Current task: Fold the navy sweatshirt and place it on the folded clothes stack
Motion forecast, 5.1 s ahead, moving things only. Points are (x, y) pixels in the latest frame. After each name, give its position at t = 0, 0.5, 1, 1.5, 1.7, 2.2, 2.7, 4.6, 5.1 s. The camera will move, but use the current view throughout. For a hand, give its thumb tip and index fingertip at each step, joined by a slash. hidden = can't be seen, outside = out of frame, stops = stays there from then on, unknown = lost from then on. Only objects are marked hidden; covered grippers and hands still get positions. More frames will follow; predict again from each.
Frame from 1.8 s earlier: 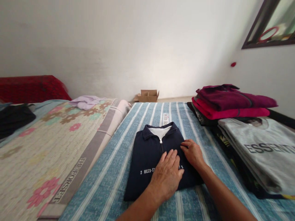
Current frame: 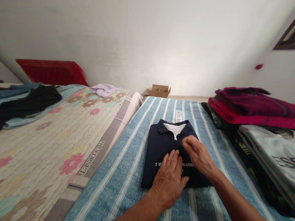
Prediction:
navy quarter-zip sweatshirt: (176, 153) (176, 153) (176, 153) (176, 153) (176, 153) (176, 153) (176, 153) (173, 140) (173, 141)
left hand: (188, 178)/(183, 159) (168, 155)/(169, 146) (177, 167)/(166, 147) (177, 173)/(165, 147) (168, 170)/(166, 148) (174, 144)/(173, 134) (174, 142)/(167, 132) (191, 121)/(185, 117) unknown

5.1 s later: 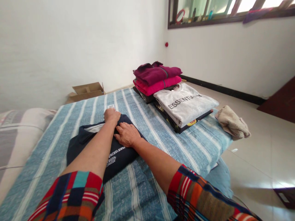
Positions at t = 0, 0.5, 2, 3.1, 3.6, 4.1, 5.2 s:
navy quarter-zip sweatshirt: (108, 145) (107, 146) (111, 156) (112, 155) (115, 155) (116, 154) (107, 156)
right hand: (113, 136)/(117, 131) (113, 136)/(116, 131) (114, 142)/(116, 133) (135, 130)/(136, 132) (131, 128)/(135, 134) (132, 129)/(136, 133) (128, 144)/(129, 141)

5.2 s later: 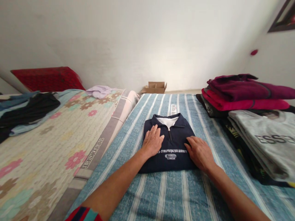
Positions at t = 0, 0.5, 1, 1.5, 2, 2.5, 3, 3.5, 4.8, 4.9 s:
left hand: (163, 135)/(161, 129) (161, 140)/(159, 133) (160, 144)/(159, 135) (161, 144)/(159, 134) (171, 154)/(163, 135) unknown
right hand: (187, 142)/(187, 140) (178, 142)/(175, 143) (167, 144)/(168, 147) (169, 178)/(172, 188) (170, 142)/(171, 146) (169, 144)/(169, 145) (165, 184)/(170, 192) (177, 160)/(176, 144) (194, 142)/(193, 143) (194, 142)/(193, 143)

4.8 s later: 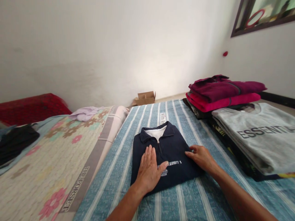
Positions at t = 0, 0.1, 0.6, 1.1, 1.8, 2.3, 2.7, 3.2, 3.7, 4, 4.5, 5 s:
left hand: (165, 162)/(154, 149) (165, 162)/(153, 149) (161, 157)/(147, 149) (157, 154)/(145, 147) (155, 154)/(142, 149) (144, 134)/(144, 133) (149, 131)/(150, 132) (148, 131)/(149, 129) (148, 129)/(149, 129) (147, 128)/(149, 129) (146, 129)/(148, 129) (160, 128)/(161, 128)
right hand: (186, 151)/(187, 151) (187, 151)/(187, 151) (187, 152)/(187, 152) (187, 152)/(187, 151) (187, 152)/(187, 152) (177, 132)/(179, 131) (161, 128)/(156, 126) (162, 126)/(161, 128) stops

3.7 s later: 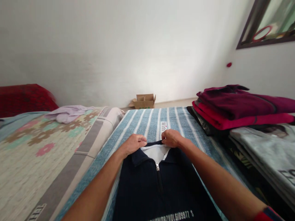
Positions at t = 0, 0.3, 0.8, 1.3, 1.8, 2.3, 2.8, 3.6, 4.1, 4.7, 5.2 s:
navy quarter-zip sweatshirt: (162, 189) (162, 186) (163, 186) (162, 192) (163, 195) (163, 194) (163, 195) (165, 194) (165, 193) (165, 196) (165, 197)
left hand: (147, 144)/(148, 143) (146, 142)/(148, 143) (143, 142)/(147, 142) (162, 144)/(163, 142) (161, 145)/(162, 146) (161, 144)/(162, 147) (162, 143)/(162, 146) (173, 142)/(173, 143) (173, 139)/(171, 143) (171, 137)/(170, 139) (166, 140)/(167, 144)
right hand: (165, 142)/(164, 142) (164, 141)/(164, 141) (165, 141)/(165, 139) (165, 141)/(166, 142) (170, 144)/(170, 145) (171, 143)/(172, 141) (173, 141)/(175, 142) (181, 141)/(179, 146) (175, 151)/(176, 148) (172, 157)/(171, 155) (173, 161)/(168, 159)

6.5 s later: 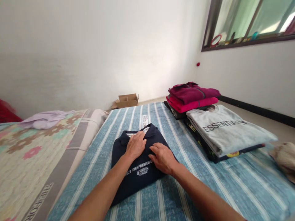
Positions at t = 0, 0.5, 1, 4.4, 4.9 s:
folded maroon and pink jackets: (193, 97) (193, 97) (193, 97) (189, 93) (190, 89)
left hand: (144, 139)/(146, 135) (151, 139)/(154, 134) (165, 140)/(167, 135) (180, 95)/(179, 95) (181, 90)/(179, 89)
right hand: (150, 156)/(150, 153) (167, 164)/(164, 164) (184, 150)/(181, 151) unknown

